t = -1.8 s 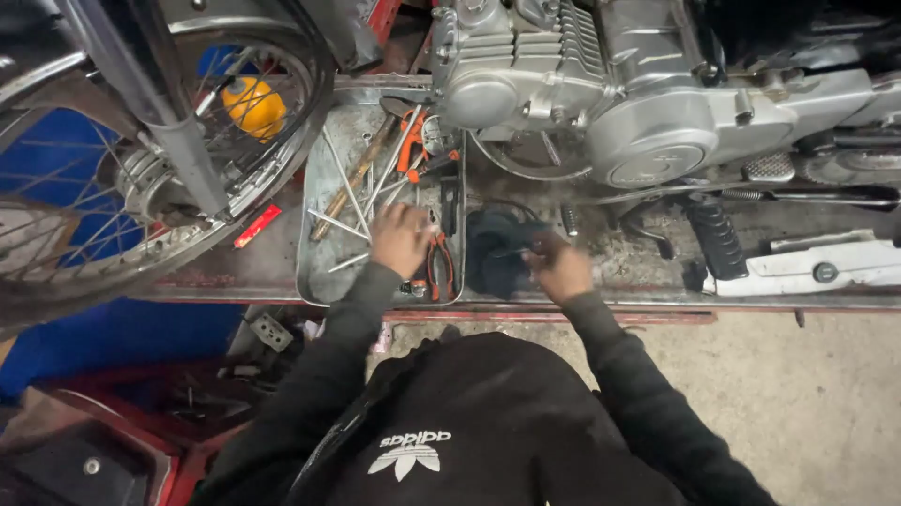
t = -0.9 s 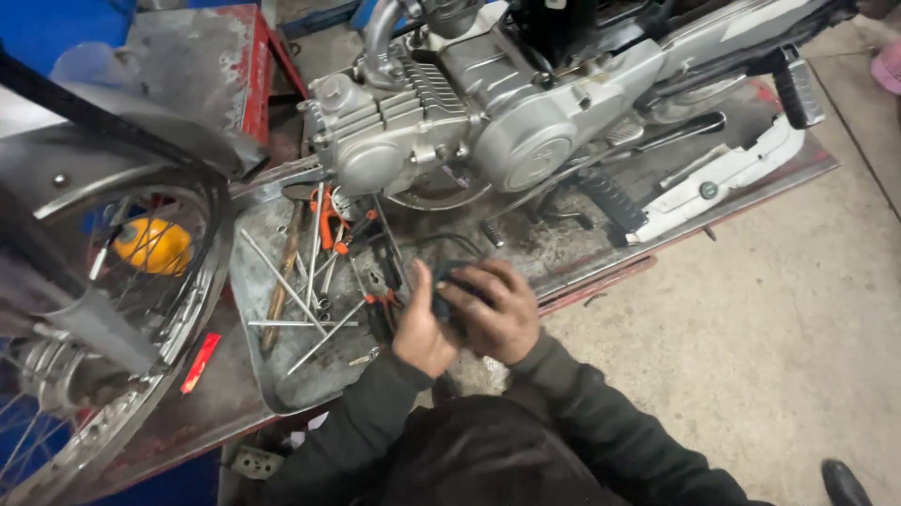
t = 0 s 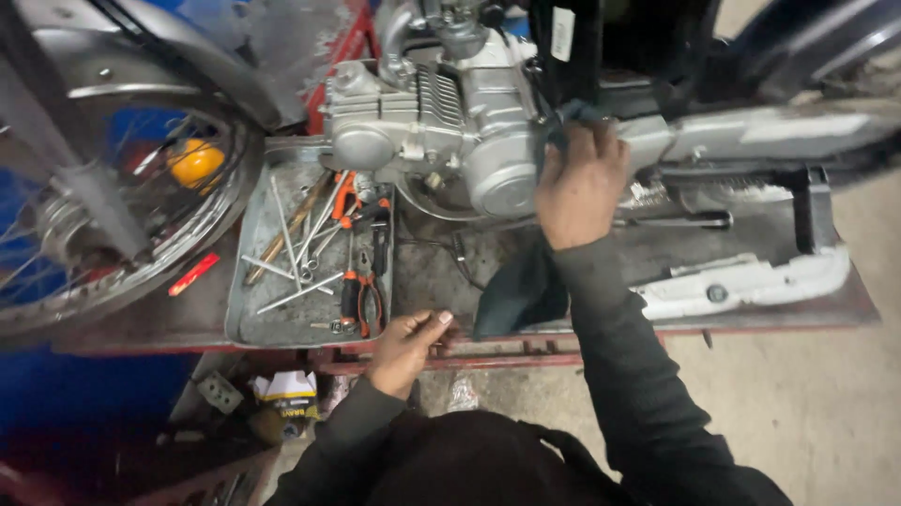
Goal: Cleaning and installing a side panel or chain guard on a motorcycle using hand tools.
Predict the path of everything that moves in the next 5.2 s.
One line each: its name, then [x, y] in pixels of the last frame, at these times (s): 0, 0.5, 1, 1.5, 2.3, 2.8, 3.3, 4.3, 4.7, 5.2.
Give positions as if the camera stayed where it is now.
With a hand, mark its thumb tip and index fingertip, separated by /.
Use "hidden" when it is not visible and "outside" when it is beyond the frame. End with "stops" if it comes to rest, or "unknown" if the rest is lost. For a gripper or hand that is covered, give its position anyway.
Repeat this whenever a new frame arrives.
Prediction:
dark teal cleaning rag: [535, 253] [495, 171] [503, 123] [504, 174] [506, 213] [511, 197] [596, 177] [562, 227] [346, 342] [122, 476]
left hand: [449, 315]/[456, 327] [438, 346]/[451, 357] [445, 362]/[447, 378] [472, 356]/[476, 374] [449, 351]/[454, 363] [474, 356]/[477, 373] [484, 349]/[488, 365] [523, 354]/[487, 296] [379, 357]/[352, 335] [134, 492]/[119, 479]
right hand: [554, 150]/[569, 130] [495, 132]/[480, 112] [435, 158]/[482, 98] [421, 60]/[473, 105] [536, 141]/[507, 126] [437, 77]/[467, 66] [648, 158]/[647, 139] [568, 240]/[587, 213] [357, 358]/[341, 344] [118, 475]/[105, 448]

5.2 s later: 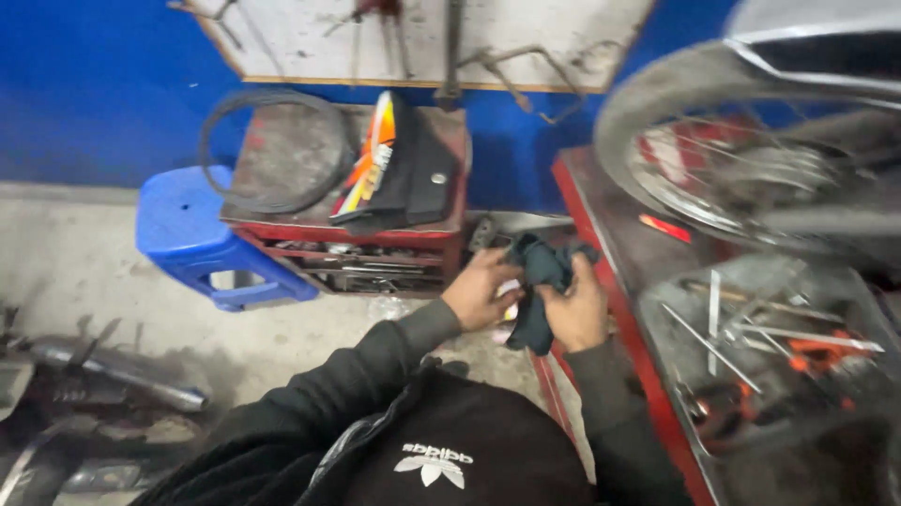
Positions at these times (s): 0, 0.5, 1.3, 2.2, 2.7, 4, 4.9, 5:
dark teal cleaning rag: [538, 285] [471, 235] [454, 174] [546, 270] [717, 384] outside [864, 463] [782, 463]
black motorcycle side panel with orange decal: [398, 171] [403, 167] [452, 171] [527, 276] [583, 347] outside [839, 410] [833, 398]
left hand: [524, 296]/[529, 279] [362, 195]/[339, 197] [423, 195]/[416, 190] [470, 281]/[482, 261] [515, 333]/[535, 317] [649, 483]/[654, 453] [751, 405]/[741, 375] [765, 397]/[750, 366]
right hand: [543, 285]/[562, 268] [470, 227]/[482, 216] [447, 182]/[460, 158] [564, 266]/[574, 265] [745, 390]/[738, 391] outside [787, 455]/[836, 443] [673, 457]/[720, 431]

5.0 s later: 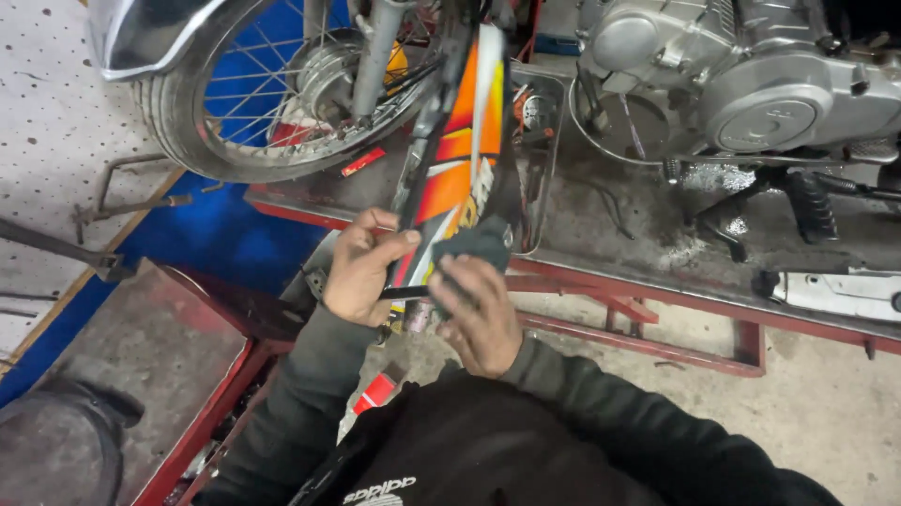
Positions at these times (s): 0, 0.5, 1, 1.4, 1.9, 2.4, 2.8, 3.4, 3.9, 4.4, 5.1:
dark teal cleaning rag: [474, 253] [480, 309] [565, 296] [652, 190] [624, 155] [624, 173] [526, 193] [565, 175] [600, 187] [519, 189] [587, 201]
black motorcycle side panel with orange decal: [458, 183] [487, 285] [506, 249] [545, 246] [529, 248] [534, 247] [510, 255] [518, 256] [541, 250] [567, 230] [524, 228]
left hand: [426, 232]/[407, 222] [470, 264]/[463, 261] [417, 258]/[404, 190] [487, 311]/[480, 272] [496, 296]/[475, 268] [493, 297]/[475, 259] [500, 269]/[491, 247] [541, 238]/[518, 227] [467, 308]/[454, 256] [506, 311]/[476, 279] [499, 300]/[468, 267]
right hand: [435, 327]/[429, 282] [456, 244]/[467, 257] [615, 198]/[595, 225] [726, 161]/[669, 146] [617, 173]/[595, 160] [577, 205]/[571, 182] [524, 215]/[531, 159] [572, 180]/[566, 142] [628, 145]/[630, 165] [478, 274]/[474, 250] [546, 247]/[541, 201]

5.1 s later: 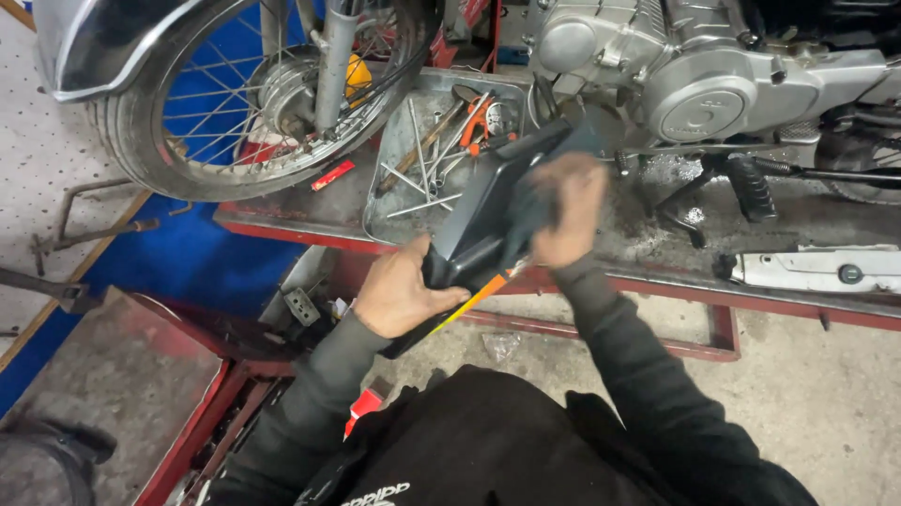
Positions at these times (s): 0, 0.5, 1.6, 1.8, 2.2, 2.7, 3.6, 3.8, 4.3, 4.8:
dark teal cleaning rag: [542, 194] [479, 260] [470, 224] [518, 173] [471, 221] [578, 230] [614, 236] [562, 209] [601, 224] [573, 210]
black motorcycle side panel with orange decal: [486, 225] [475, 272] [471, 259] [471, 269] [474, 253] [515, 262] [494, 277] [490, 254] [490, 249] [513, 291]
left hand: [466, 296]/[435, 267] [467, 314]/[444, 267] [460, 258]/[439, 274] [491, 290]/[453, 274] [475, 281]/[437, 271] [457, 304]/[445, 246] [396, 267]/[411, 216] [413, 260]/[405, 190] [422, 280]/[415, 197] [457, 304]/[455, 229]
right hand: [507, 240]/[499, 197] [480, 223]/[503, 220] [467, 273]/[452, 248] [546, 203]/[538, 194] [500, 238]/[492, 229] [599, 186]/[606, 208] [636, 218]/[635, 220] [547, 254]/[579, 229] [589, 248]/[602, 234] [554, 227]/[578, 230]

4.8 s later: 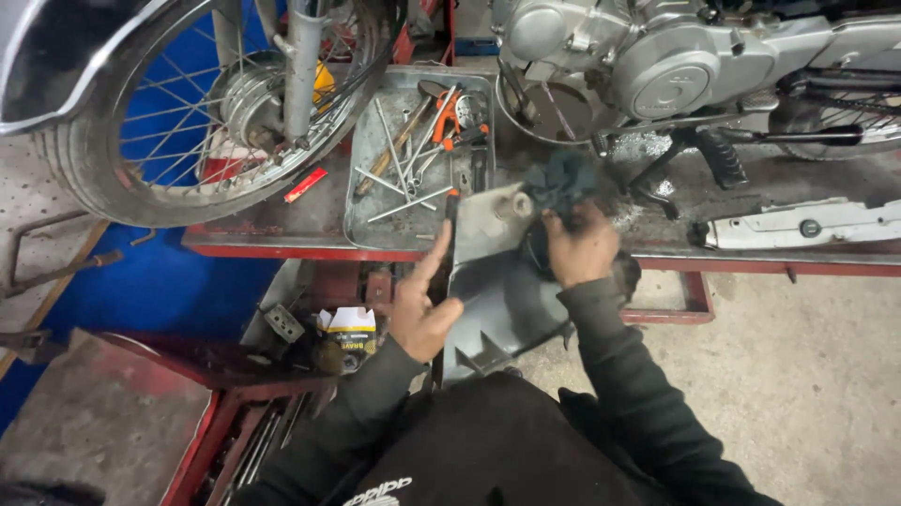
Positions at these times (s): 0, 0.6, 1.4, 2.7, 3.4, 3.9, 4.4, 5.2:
dark teal cleaning rag: [560, 194] [553, 200] [508, 226] [486, 270] [463, 337] [558, 251] [526, 232] [561, 186]
black motorcycle side panel with orange decal: [518, 281] [529, 286] [545, 296] [569, 301] [572, 302] [524, 239] [498, 193] [466, 197]
left hand: [463, 301]/[452, 225] [475, 302]/[466, 232] [478, 304]/[479, 237] [478, 255]/[473, 234] [483, 246]/[489, 224] [443, 253]/[431, 183] [419, 227]/[411, 149] [378, 255]/[357, 176]
right hand: [543, 212]/[567, 213] [567, 221]/[576, 218] [514, 228]/[529, 214] [484, 258]/[492, 237] [461, 343]/[463, 343] [552, 261]/[570, 244] [551, 230]/[534, 210] [569, 189]/[559, 191]

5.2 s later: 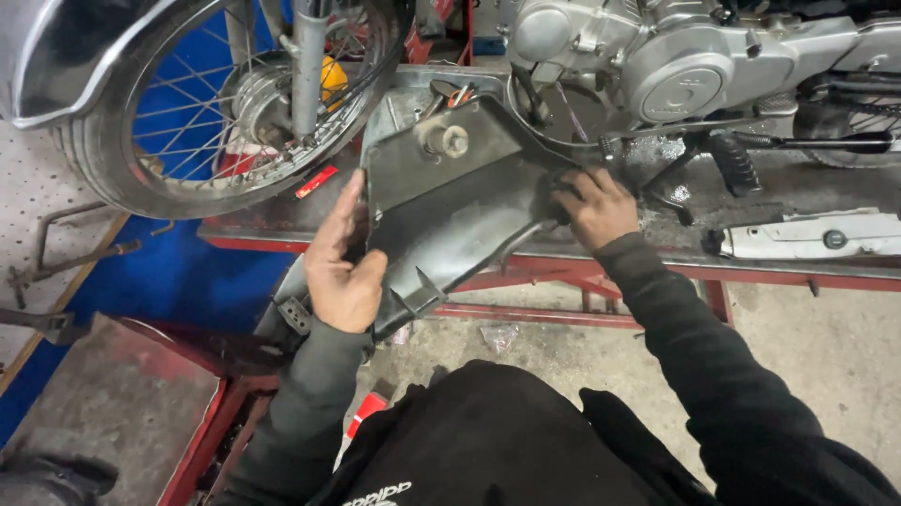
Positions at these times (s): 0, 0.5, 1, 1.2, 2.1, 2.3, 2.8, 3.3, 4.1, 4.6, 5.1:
dark teal cleaning rag: [566, 194] [495, 233] [497, 239] [527, 223] [541, 219] [502, 245] [431, 244] [471, 235] [478, 270] [450, 310] [558, 220]
black motorcycle side panel with orange decal: [462, 204] [463, 218] [460, 214] [460, 216] [467, 220] [464, 220] [507, 205] [473, 231] [444, 213] [448, 228] [467, 269]
left hand: [373, 259]/[352, 181] [391, 264]/[383, 194] [391, 265]/[383, 198] [389, 269]/[381, 198] [391, 272]/[383, 205] [396, 262]/[382, 198] [426, 221]/[398, 164] [392, 227]/[371, 172] [358, 225]/[331, 168] [366, 244]/[339, 188] [382, 276]/[365, 215]
right hand: [574, 197]/[564, 198] [506, 235]/[495, 237] [498, 250]/[500, 219] [545, 235]/[540, 217] [564, 226]/[555, 200] [510, 252]/[517, 222] [415, 262]/[425, 240] [491, 264]/[502, 221] [488, 302]/[477, 287] [451, 347]/[434, 322] [532, 231]/[558, 211]

